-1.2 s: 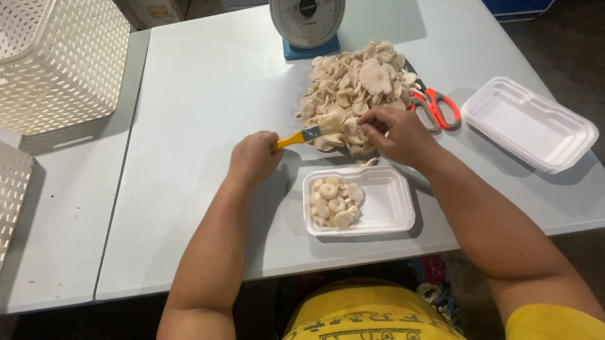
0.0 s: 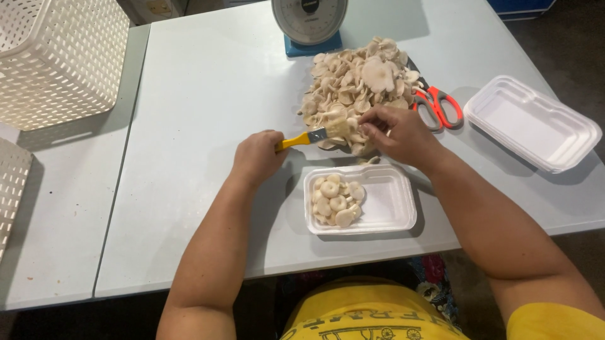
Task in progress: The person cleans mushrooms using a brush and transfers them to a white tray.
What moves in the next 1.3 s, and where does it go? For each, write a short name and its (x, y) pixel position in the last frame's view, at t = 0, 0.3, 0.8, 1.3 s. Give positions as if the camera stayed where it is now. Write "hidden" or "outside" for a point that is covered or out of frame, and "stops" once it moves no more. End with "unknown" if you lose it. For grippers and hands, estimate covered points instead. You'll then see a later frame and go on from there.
yellow-handled brush: (310, 137) (298, 131) (311, 138) (307, 137)

